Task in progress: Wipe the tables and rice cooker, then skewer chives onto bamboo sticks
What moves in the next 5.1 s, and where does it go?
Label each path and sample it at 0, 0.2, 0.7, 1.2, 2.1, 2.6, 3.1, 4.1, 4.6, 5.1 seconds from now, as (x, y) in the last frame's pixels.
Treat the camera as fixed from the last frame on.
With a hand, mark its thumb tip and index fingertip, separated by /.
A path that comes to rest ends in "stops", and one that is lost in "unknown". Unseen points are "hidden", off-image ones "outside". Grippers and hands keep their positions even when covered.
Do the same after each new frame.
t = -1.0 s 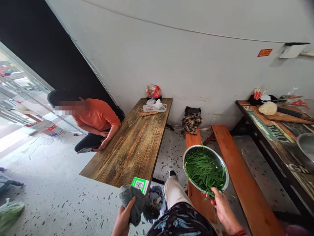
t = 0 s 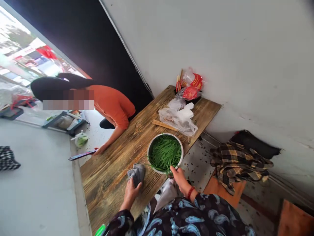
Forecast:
metal bowl of chives: (165, 153) (159, 148) stops
grey cleaning cloth: (136, 174) (137, 176) (138, 183) stops
bundle of bamboo skewers: (165, 125) (165, 125) (165, 125) (165, 125) (165, 125) (165, 125) (171, 128) (172, 129) (173, 133) (173, 127)
single bamboo skewer: hidden hidden hidden hidden hidden hidden hidden hidden (167, 136) (162, 140)
left hand: (138, 181)/(135, 177) (143, 182)/(141, 178) (158, 172)/(158, 168) (159, 175)/(159, 169) (161, 171)/(158, 167) (161, 170)/(158, 166) (161, 171)/(158, 167) (150, 175)/(148, 173) (161, 136)/(162, 138) (146, 148)/(149, 151)
right hand: (169, 167)/(170, 172) (168, 166)/(168, 165) (183, 127)/(181, 125) (185, 131)/(182, 127) (186, 135)/(184, 134) (186, 136)/(184, 134) (176, 133)/(172, 130) (169, 132)/(169, 131) (170, 137)/(170, 135) (169, 130)/(170, 129)

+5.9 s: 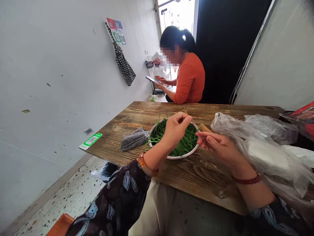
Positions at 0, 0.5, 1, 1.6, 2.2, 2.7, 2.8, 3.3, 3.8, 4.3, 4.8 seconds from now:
metal bowl of chives: (174, 139) (174, 139) (174, 139) (174, 139) (174, 139) (174, 139) (174, 139) (174, 141) (174, 136) (174, 136) (173, 146)
single bamboo skewer: (202, 136) (214, 141) (216, 142) (216, 142) (216, 142) (214, 142) (209, 143) (205, 147) (210, 138) (208, 137) (206, 157)
left hand: (192, 116)/(189, 124) (172, 152)/(184, 130) (174, 127)/(177, 126) (167, 155)/(173, 128) (163, 128)/(173, 120) (164, 132)/(173, 126) (167, 125)/(173, 122) (180, 134)/(183, 131) (182, 127)/(182, 130) (182, 133)/(185, 130) (185, 151)/(187, 152)
right hand: (205, 138)/(196, 136) (208, 130)/(205, 131) (210, 130)/(207, 130) (210, 130)/(207, 131) (209, 130)/(207, 131) (207, 132)/(204, 131) (204, 134)/(200, 132) (197, 139)/(194, 142) (202, 133)/(198, 133) (201, 130)/(199, 126) (198, 144)/(198, 141)

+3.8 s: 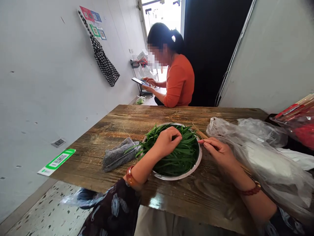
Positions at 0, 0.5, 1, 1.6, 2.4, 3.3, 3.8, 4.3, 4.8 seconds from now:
metal bowl of chives: (172, 151) (172, 151) (171, 161) (165, 163) stops
single bamboo skewer: (212, 149) (211, 148) (212, 174) (191, 192) (186, 162) (183, 169) (187, 165) stops
green chive leaf: hidden hidden hidden (155, 172) (154, 140) (163, 136) (166, 132) stops
left hand: (181, 137)/(181, 142) (181, 144)/(183, 140) (187, 168)/(189, 168) (166, 171)/(167, 171) (161, 139)/(164, 141) (164, 137)/(168, 137) (168, 134)/(170, 134) (169, 135)/(171, 134) (168, 135)/(173, 134)
right hand: (204, 143)/(198, 143) (203, 140)/(199, 135) (202, 158)/(200, 154) (183, 175)/(178, 163) (176, 142)/(172, 134) (172, 148)/(167, 139) (176, 145)/(171, 136) (176, 144)/(171, 135) (177, 144)/(178, 125)

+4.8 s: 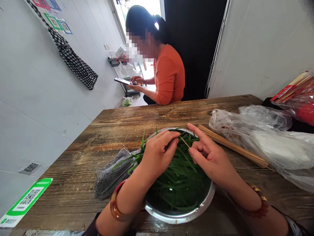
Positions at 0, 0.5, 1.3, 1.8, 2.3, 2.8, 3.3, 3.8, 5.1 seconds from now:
green chive leaf: (177, 136) (177, 137) (185, 149) (177, 167) (175, 138) stops
left hand: (177, 140)/(183, 137) (176, 140)/(179, 140) (186, 151)/(191, 153) (181, 162)/(187, 162) (175, 139)/(176, 143) (175, 142)/(183, 142) (174, 137)/(177, 140) (173, 137)/(176, 138) (174, 139)/(180, 139)
right hand: (191, 149)/(186, 126) (191, 148)/(186, 128) (191, 148)/(186, 135) (190, 147)/(189, 142) (189, 148)/(185, 140) (190, 146)/(187, 139) (190, 148)/(186, 139) (189, 150)/(183, 141) (188, 151)/(180, 141)

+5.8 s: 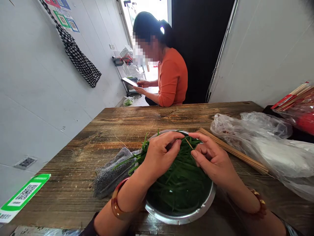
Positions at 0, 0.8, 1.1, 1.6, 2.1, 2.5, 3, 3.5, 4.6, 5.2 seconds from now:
single bamboo skewer: (213, 178) (214, 178) (214, 176) (216, 177) (226, 191) (254, 230) outside outside outside outside
green chive leaf: (181, 139) (190, 152) (192, 155) (191, 158) (196, 160) (210, 175) (216, 188) (209, 184) (206, 181) (206, 182)
green chive leaf: hidden hidden hidden hidden (182, 149) (191, 156) (198, 168) (196, 167) (199, 164) (199, 164)
left hand: (179, 140)/(185, 139) (191, 152)/(197, 153) (186, 152)/(189, 155) (186, 166)/(186, 165) (184, 152)/(186, 155) (195, 156)/(191, 163) (202, 172)/(200, 172) (197, 167)/(197, 170) (200, 168)/(201, 164) (197, 167)/(204, 165)
right hand: (193, 152)/(188, 136) (194, 151)/(191, 139) (196, 148)/(195, 144) (196, 146)/(194, 142) (199, 144)/(194, 139) (216, 171)/(206, 161) (225, 185)/(214, 169) (219, 188)/(210, 171) (213, 186)/(201, 165) (212, 186)/(201, 167)

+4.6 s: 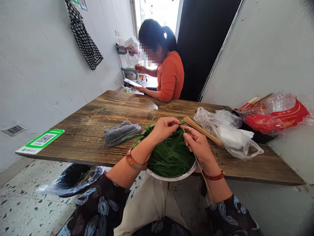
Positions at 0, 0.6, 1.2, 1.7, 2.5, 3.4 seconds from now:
green chive leaf: (179, 125) (179, 125) (179, 125) (183, 129) (183, 134) (180, 135)
left hand: (179, 126)/(180, 126) (177, 126)/(181, 126) (178, 128)/(181, 126) (180, 130)/(184, 131) (185, 136)/(186, 138) (175, 153)/(181, 148)
right hand: (184, 134)/(180, 128) (184, 134)/(180, 129) (185, 134)/(187, 121) (185, 133)/(186, 122) (188, 131)/(189, 130) (196, 127)/(195, 130)

